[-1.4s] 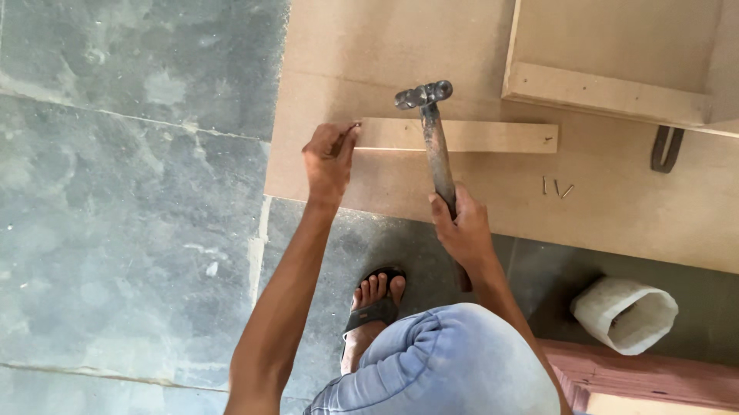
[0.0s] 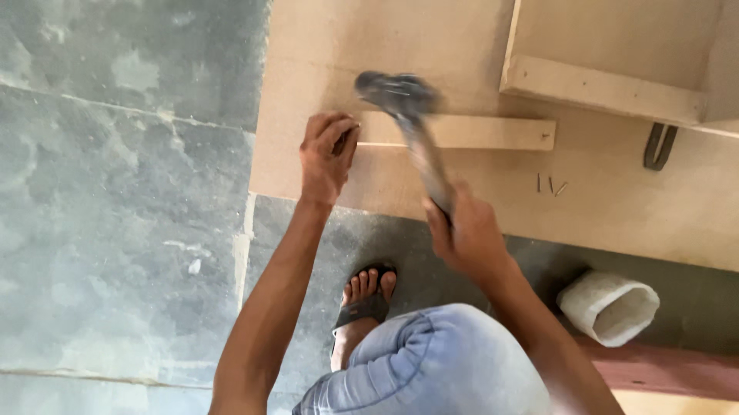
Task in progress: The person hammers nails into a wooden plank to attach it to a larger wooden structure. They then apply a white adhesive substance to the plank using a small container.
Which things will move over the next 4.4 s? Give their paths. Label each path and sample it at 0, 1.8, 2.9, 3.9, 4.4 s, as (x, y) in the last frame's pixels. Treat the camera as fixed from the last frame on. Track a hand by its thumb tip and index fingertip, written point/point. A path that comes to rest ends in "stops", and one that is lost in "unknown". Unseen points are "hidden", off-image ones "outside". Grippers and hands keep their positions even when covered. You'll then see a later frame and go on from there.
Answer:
ball-peen hammer: (425, 159) (550, 179) (545, 195) (507, 193) (589, 213)
small steel nail: (354, 127) (326, 113) stops
small steel nail: (538, 182) hidden (458, 122) stops
left hand: (355, 130)/(352, 121) (470, 179)/(479, 167) (447, 124)/(447, 117) (446, 123)/(449, 116) (520, 188)/(530, 177)
right hand: (427, 205)/(443, 192) (525, 205)/(519, 209) (519, 216)/(514, 224) (486, 222)/(485, 227) (561, 232)/(552, 242)

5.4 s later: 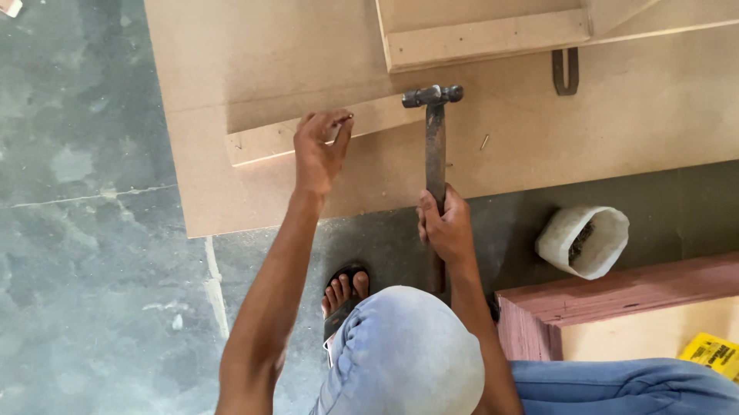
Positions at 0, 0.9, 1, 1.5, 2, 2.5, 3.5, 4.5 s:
ball-peen hammer: (435, 161) (413, 137) (407, 120) (420, 133) (429, 155) (396, 154) outside (728, 370)
small steel nail: (349, 116) (349, 115) (348, 113) (348, 113) (327, 130) stops
left hand: (350, 123)/(347, 115) (347, 121)/(345, 111) (347, 119)/(344, 111) (346, 120)/(344, 113) (335, 174)/(333, 148) (334, 182)/(333, 151) (586, 266)/(588, 266) (576, 265)/(574, 267)
right hand: (423, 192)/(425, 202) (413, 170)/(423, 176) (414, 161)/(429, 163) (424, 177)/(437, 167) (422, 192)/(440, 185) (406, 194)/(418, 184) (670, 315)/(649, 315) (668, 356)/(651, 354)

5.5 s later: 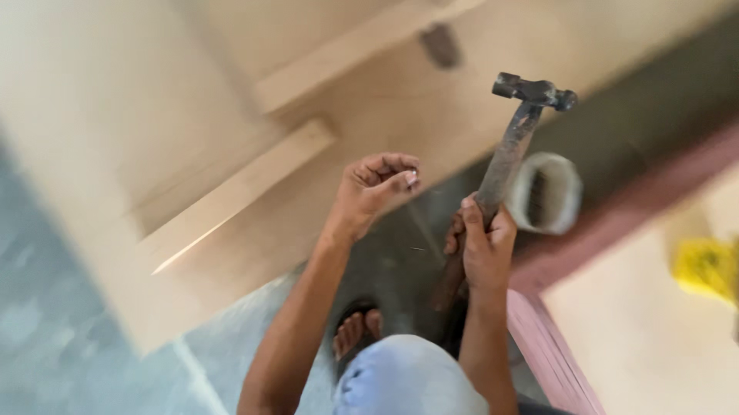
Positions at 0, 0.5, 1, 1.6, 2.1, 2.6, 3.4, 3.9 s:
ball-peen hammer: (503, 167) (289, 164) (282, 185) (262, 193) (247, 201) (295, 172) (257, 199) (399, 133)
small steel nail: (412, 178) (190, 198) (180, 199) (187, 198) (188, 199) (192, 201) (178, 209) (170, 213)
left hand: (409, 176)/(415, 167) (177, 205)/(167, 200) (166, 206)/(156, 204) (175, 206)/(165, 205) (177, 207)/(168, 205) (178, 206)/(170, 205) (159, 229)/(140, 199) (296, 205)/(291, 189)
right hand: (469, 199)/(468, 208) (268, 210)/(277, 214) (262, 227)/(271, 228) (253, 232)/(271, 228) (240, 252)/(248, 233) (251, 251)/(263, 237) (256, 252)/(268, 236) (381, 178)/(397, 168)

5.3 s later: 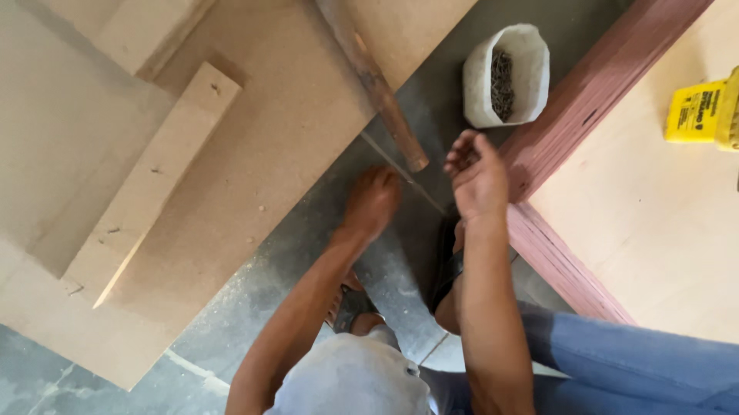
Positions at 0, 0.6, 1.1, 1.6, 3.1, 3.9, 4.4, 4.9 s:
left hand: (393, 189)/(396, 186) (399, 199)/(402, 181) (304, 206)/(300, 194) (279, 204)/(273, 194) (152, 86)/(142, 61) (208, 33)/outside outside unknown
right hand: (480, 138)/(466, 139) (550, 83)/(537, 86) (486, 68)/(491, 37) (422, 138)/(427, 105) (327, 58)/outside (358, 76)/(382, 50) outside outside

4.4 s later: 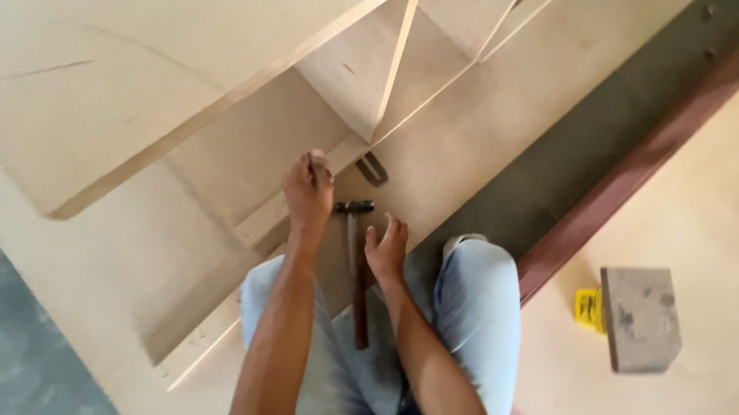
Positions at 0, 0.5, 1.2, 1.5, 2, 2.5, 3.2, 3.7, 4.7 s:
ball-peen hammer: (357, 265) (357, 265) (357, 265) (357, 265) (369, 241) (397, 281) stops
narrow wooden plank: (206, 337) (206, 337) (206, 337) (206, 337) (218, 311) (222, 270) (541, 356) (544, 358) (527, 343)
slotted metal plane blade: (371, 168) (349, 152) (373, 146) (440, 150) (472, 219) stops
grey-brown stone tile: (641, 319) (641, 319) (641, 319) (641, 319) (641, 319) (641, 319) (604, 346) (655, 388) (644, 395)
right hand: (365, 225)/(386, 209) (346, 172)/(364, 149) (376, 173)/(389, 155) (421, 166)/(447, 164) (364, 229)/(385, 220) (539, 252)/(552, 242) (586, 379)/(643, 347) outside/(659, 395) (568, 362)/(611, 360)

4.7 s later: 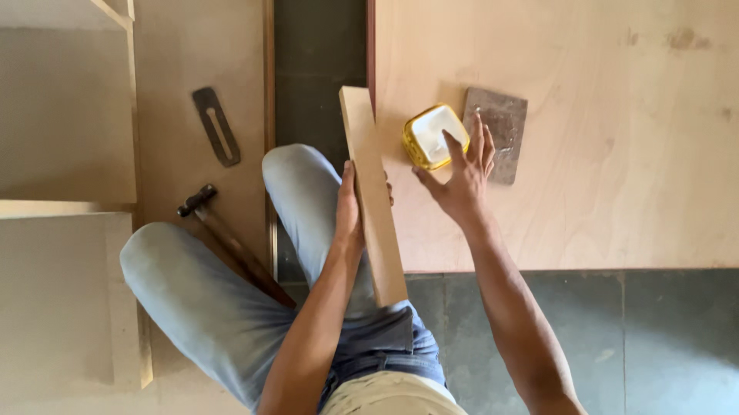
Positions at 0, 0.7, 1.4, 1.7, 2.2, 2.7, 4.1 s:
narrow wooden plank: (373, 196) (373, 192) (370, 196) (369, 195) (372, 193) (369, 165) (365, 197)
left hand: (346, 163)/(379, 171) (350, 159)/(383, 171) (348, 163)/(379, 174) (347, 163)/(379, 173) (348, 162)/(379, 153) (340, 140)/(377, 133) (341, 169)/(378, 178)
right hand: (417, 172)/(446, 134) (395, 161)/(398, 121) (363, 113)/(361, 84) (363, 124)/(358, 93) (367, 156)/(359, 123) (371, 178)/(365, 139) (426, 190)/(443, 157)

